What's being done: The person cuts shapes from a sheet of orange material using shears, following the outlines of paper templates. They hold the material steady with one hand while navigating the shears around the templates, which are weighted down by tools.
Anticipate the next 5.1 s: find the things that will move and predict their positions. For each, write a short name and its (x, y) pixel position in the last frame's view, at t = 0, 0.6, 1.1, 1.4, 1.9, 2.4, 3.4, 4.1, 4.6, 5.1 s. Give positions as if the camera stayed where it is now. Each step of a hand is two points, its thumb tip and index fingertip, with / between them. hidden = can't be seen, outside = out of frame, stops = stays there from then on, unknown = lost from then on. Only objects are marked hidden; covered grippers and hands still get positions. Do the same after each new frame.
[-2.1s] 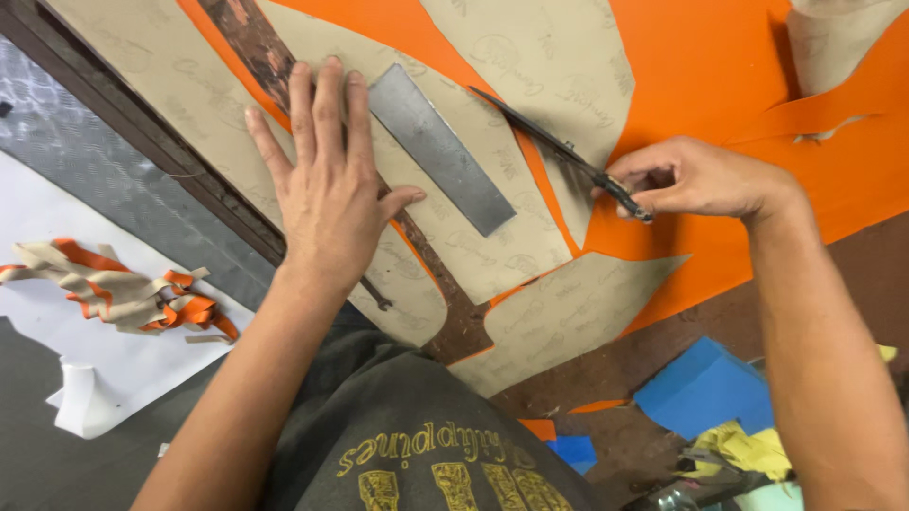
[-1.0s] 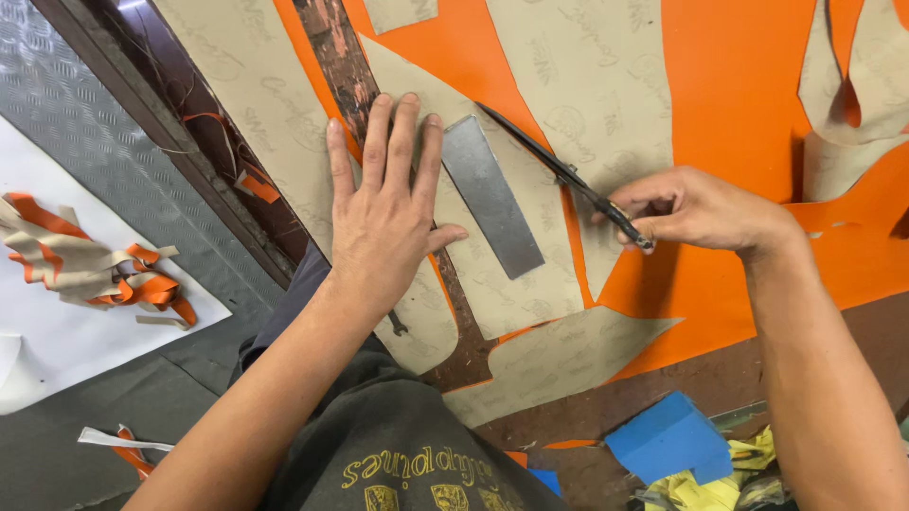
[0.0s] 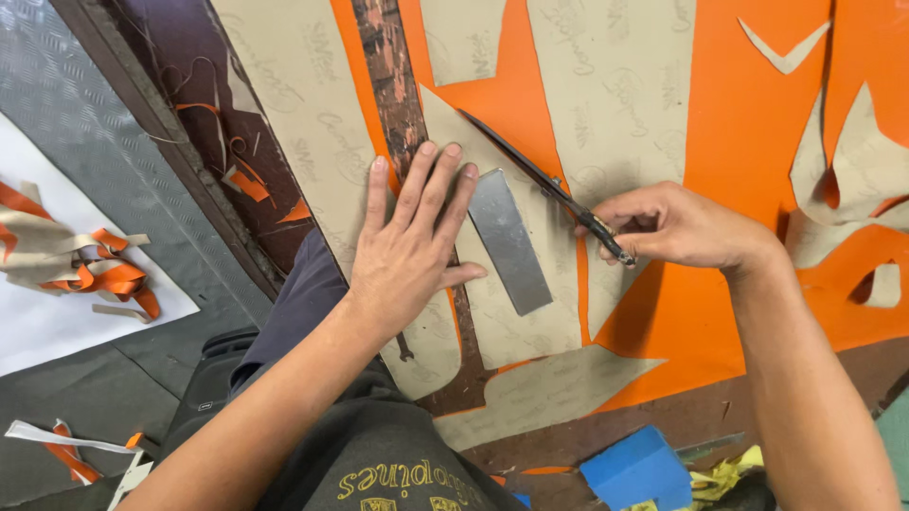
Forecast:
large black shears: (557, 190) (529, 163) (625, 182) (709, 278) (814, 165) outside (779, 181) (761, 216) (789, 221) (745, 214)
left hand: (481, 279)/(469, 168) (482, 275)/(473, 170) (485, 276)/(467, 173) (504, 275)/(480, 168) (671, 405)/(772, 332) (705, 462)/(829, 411) outside outside outside outside
right hand: (607, 248)/(584, 236) (585, 223)/(565, 207) (644, 267)/(620, 246) (666, 328)/(666, 303) (732, 201)/(750, 199) (785, 128)/(808, 121) (675, 207)/(704, 206) (668, 225)/(698, 228) (684, 227)/(719, 224) (660, 224)/(684, 226)

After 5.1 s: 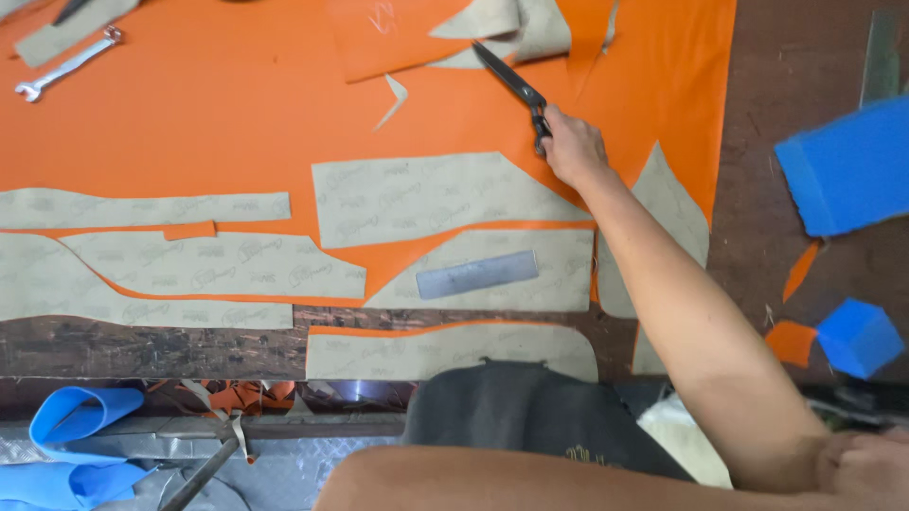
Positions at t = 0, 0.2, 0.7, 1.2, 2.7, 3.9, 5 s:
large black shears: (520, 89) (516, 88) (642, 144) (700, 239) (702, 250) stops
tapered beige template with orange cutout: (493, 273) (493, 273) (493, 273) (493, 273) (491, 272) (493, 294) (493, 294)
flat rectangular metal plate: (477, 274) (477, 274) (477, 274) (477, 274) (473, 272) (477, 298) (477, 298)
left hand: outside (908, 507)/(900, 452) (423, 210)/(432, 176) (485, 279)/(479, 242) (431, 274)/(422, 255) (406, 238)/(392, 202) (406, 247)/(398, 215)
right hand: (544, 136)/(548, 116) (540, 136)/(545, 114) (635, 204)/(646, 185) (685, 287)/(700, 275) (561, 286)/(586, 252) (552, 224)/(555, 208) (648, 280)/(652, 269)

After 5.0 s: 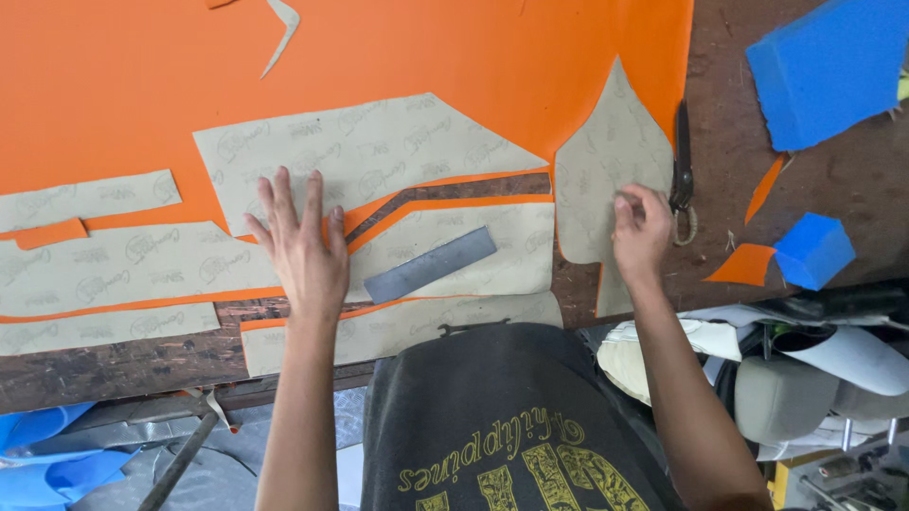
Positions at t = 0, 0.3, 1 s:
large black shears: (683, 177) (683, 177) (719, 143)
left hand: (339, 214)/(319, 176) (440, 270)/(447, 233) (516, 320)/(517, 299)
right hand: (617, 203)/(621, 190) (666, 210)/(675, 200) (677, 193)/(707, 154)

